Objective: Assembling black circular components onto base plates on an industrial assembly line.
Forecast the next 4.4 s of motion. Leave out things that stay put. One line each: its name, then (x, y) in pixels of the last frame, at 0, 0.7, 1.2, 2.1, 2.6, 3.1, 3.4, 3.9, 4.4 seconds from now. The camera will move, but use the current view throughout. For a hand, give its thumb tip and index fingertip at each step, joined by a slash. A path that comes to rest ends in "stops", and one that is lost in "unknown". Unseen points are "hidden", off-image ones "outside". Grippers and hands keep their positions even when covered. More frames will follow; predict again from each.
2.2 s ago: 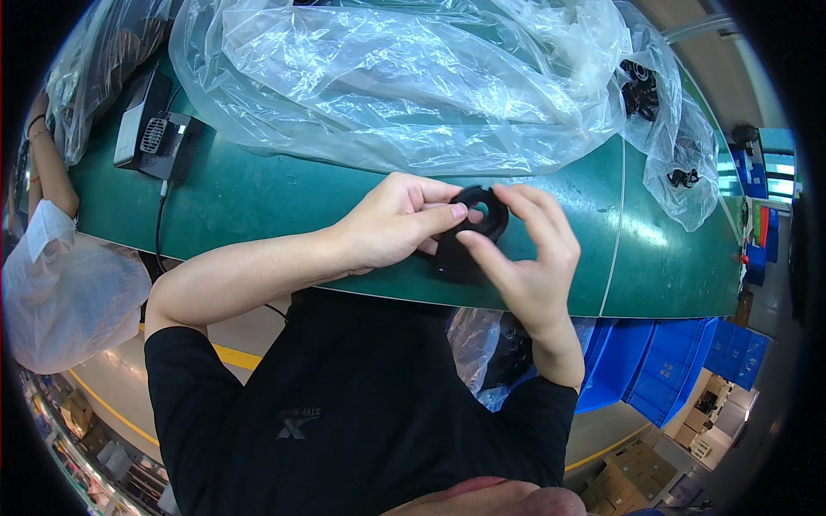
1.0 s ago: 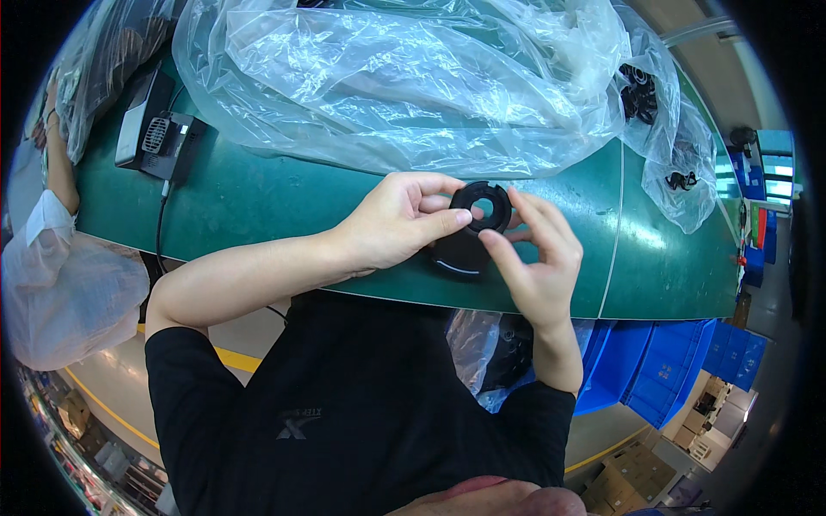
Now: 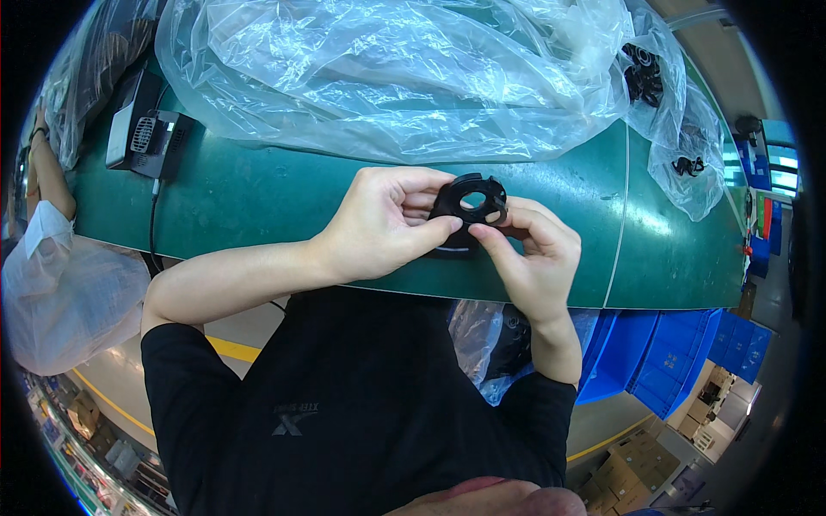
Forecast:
black plastic base plate: (462, 222) (467, 226) (446, 238) (470, 229) (469, 238) (467, 252) (472, 230) (502, 321) (503, 348)
left hand: (457, 223)/(468, 184) (463, 225)/(481, 180) (463, 207)/(471, 200) (464, 209)/(478, 194) (466, 207)/(483, 192) (468, 207)/(479, 210) (465, 193)/(481, 196) (478, 218)/(494, 191) (446, 188)/(460, 189)
right hand: (479, 226)/(492, 216) (500, 207)/(508, 182) (481, 214)/(484, 200) (493, 211)/(498, 183) (480, 224)/(486, 188) (503, 209)/(490, 201) (500, 220)/(503, 189) (519, 320)/(521, 301) (512, 349)/(511, 350)

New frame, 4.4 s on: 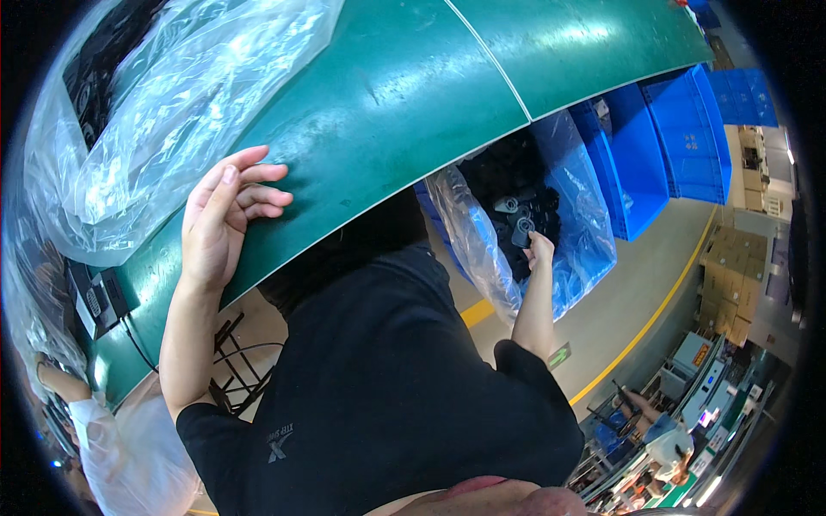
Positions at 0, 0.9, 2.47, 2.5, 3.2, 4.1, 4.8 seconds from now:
black plastic base plate: hidden hidden (177, 12) (180, 25) (258, 167) (259, 168) (248, 162)
black round insert disc: hidden hidden hidden hidden hidden outside (224, 135)
left hand: (230, 165)/(264, 149) (271, 173)/(296, 158) (199, 153)/(197, 123) (190, 153)/(185, 121) (238, 152)/(240, 141) (238, 152)/(251, 136) (210, 144)/(237, 118)
right hand: (529, 229)/(531, 230) (422, 84)/(399, 64) outside (171, 9)/(180, 1) outside outside (255, 152)/(229, 140)

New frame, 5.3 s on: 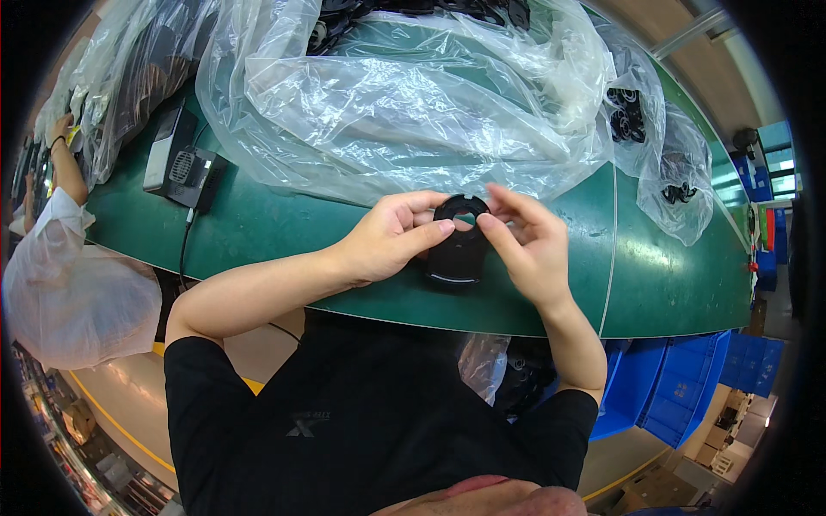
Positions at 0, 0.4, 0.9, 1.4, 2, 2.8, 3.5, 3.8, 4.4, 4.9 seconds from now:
black plastic base plate: (457, 244) (445, 254) (452, 251) (452, 257) (457, 255) (457, 253) (457, 265) (460, 261) (449, 274) (449, 288)
black round insert disc: (462, 215) (448, 227) (457, 227) (458, 235) (463, 229) (461, 228) (469, 237) (470, 237) (465, 246) (466, 269)
black C-shaped ring: hidden hidden hidden (685, 193) (547, 243) (518, 256) (483, 243) (471, 240) (470, 247) (467, 266)
left hand: (453, 222)/(468, 208) (437, 228)/(447, 220) (449, 224)/(458, 222) (450, 232)/(458, 227) (453, 227)/(464, 223) (450, 227)/(464, 225) (450, 239)/(475, 236) (451, 239)/(477, 234) (454, 238)/(471, 241) (454, 254)/(460, 259)
right hand: (489, 217)/(491, 199) (496, 221)/(491, 209) (668, 196)/(674, 197) (680, 199)/(684, 200) (562, 251)/(555, 253) (510, 270)/(534, 227) (481, 263)/(505, 214) (471, 261)/(492, 209) (470, 260)/(484, 212) (468, 250)/(464, 239)

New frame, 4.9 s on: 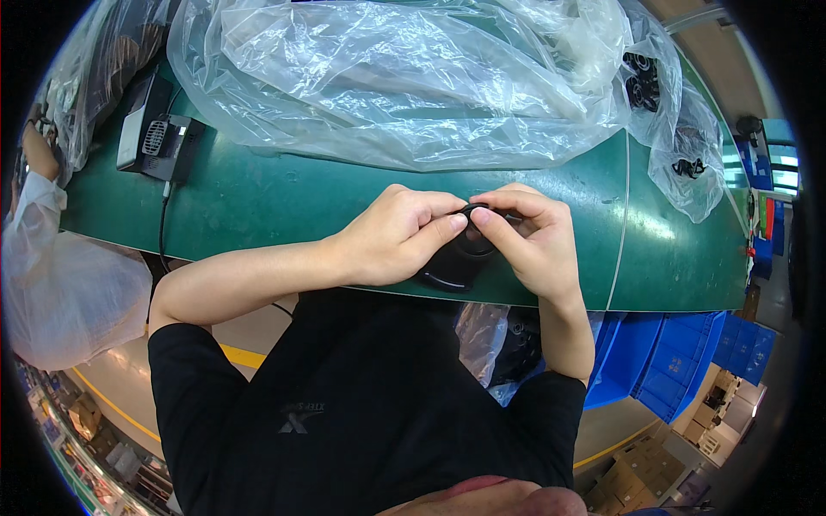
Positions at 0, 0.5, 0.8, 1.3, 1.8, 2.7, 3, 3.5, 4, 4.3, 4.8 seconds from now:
black plastic base plate: (457, 255) (456, 250) (454, 252) (469, 235) (464, 220) (466, 224) (469, 232) (445, 248) (442, 251) (442, 251) (468, 245)
black round insert disc: (475, 235) (474, 232) (471, 235) (482, 204) (474, 194) (475, 199) (474, 210) hidden hidden hidden (473, 217)
black C-shaped ring: (476, 231) (474, 227) (471, 230) (482, 204) (473, 196) (473, 200) (474, 211) (457, 211) (452, 213) (449, 211) (473, 215)
left hand: (463, 217)/(468, 223) (456, 216)/(461, 204) (456, 213)/(460, 212) (465, 215)/(468, 198) (460, 218)/(471, 189) (459, 221)/(473, 188) (467, 240)/(484, 191) (465, 219)/(473, 208) (459, 219)/(467, 212) (454, 215)/(464, 209) (464, 208)/(484, 194)
right hand: (478, 214)/(473, 201) (480, 212)/(478, 196) (477, 210)/(473, 201) (492, 216)/(507, 171) (480, 219)/(502, 187) (490, 220)/(503, 185) (500, 215)/(508, 205) (477, 226)/(480, 204) (472, 227)/(471, 215) (469, 225)/(466, 217) (496, 209)/(484, 212)

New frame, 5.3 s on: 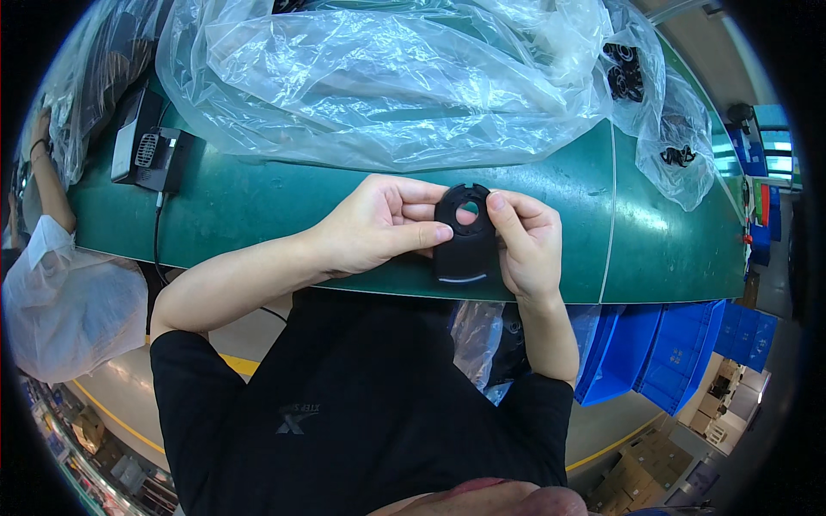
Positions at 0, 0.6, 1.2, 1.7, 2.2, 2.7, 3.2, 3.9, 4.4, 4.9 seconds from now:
black plastic base plate: (463, 240) (459, 240) (456, 252) (490, 315) (508, 351) hidden hidden hidden hidden hidden
black plastic base plate: hidden hidden hidden hidden hidden hidden hidden outside (436, 230) (440, 226)
left hand: (453, 223)/(472, 204) (451, 221)/(469, 203) (449, 210)/(466, 222) (455, 234)/(475, 220) (438, 213)/(454, 211) (454, 240)/(466, 225) (432, 202)/(453, 178) (430, 192)/(445, 158) (444, 216)/(458, 202) (437, 188)/(453, 199)
right hand: (489, 201)/(476, 194) (472, 224)/(477, 188) (482, 226)/(482, 194) (503, 318)/(512, 281) (515, 355)/(514, 356) (551, 362)/(546, 348) (515, 7)/outside outside (511, 172)/(500, 153) (614, 83)/(621, 87)

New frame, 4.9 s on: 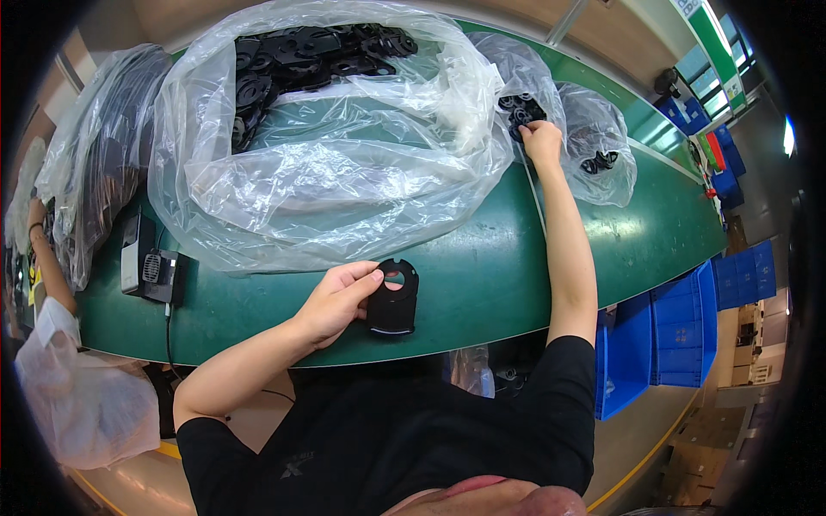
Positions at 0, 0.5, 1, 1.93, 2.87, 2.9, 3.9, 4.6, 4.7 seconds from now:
black round insert disc: (519, 129) (402, 254) (397, 269) (396, 280) (397, 271) (397, 272) (405, 276) (402, 282) (402, 283)
black C-shaped ring: hidden hidden hidden (597, 161) (497, 255) (487, 267) (422, 279) (398, 277) (400, 282)
left hand: (382, 271)/(398, 276) (374, 260)/(396, 258) (390, 277)/(403, 266) (386, 278)/(399, 281) (385, 269)/(399, 273) (385, 270)/(399, 274) (389, 278)/(411, 269) (394, 282)/(410, 273) (393, 281)/(410, 277)
right hand: (524, 125)/(531, 125) (428, 269)/(424, 253) (416, 280)/(413, 254) (588, 166)/(595, 166) (514, 248)/(510, 253) (506, 255)/(503, 261) (426, 295)/(435, 251) (410, 300)/(406, 261) (409, 300)/(408, 261)

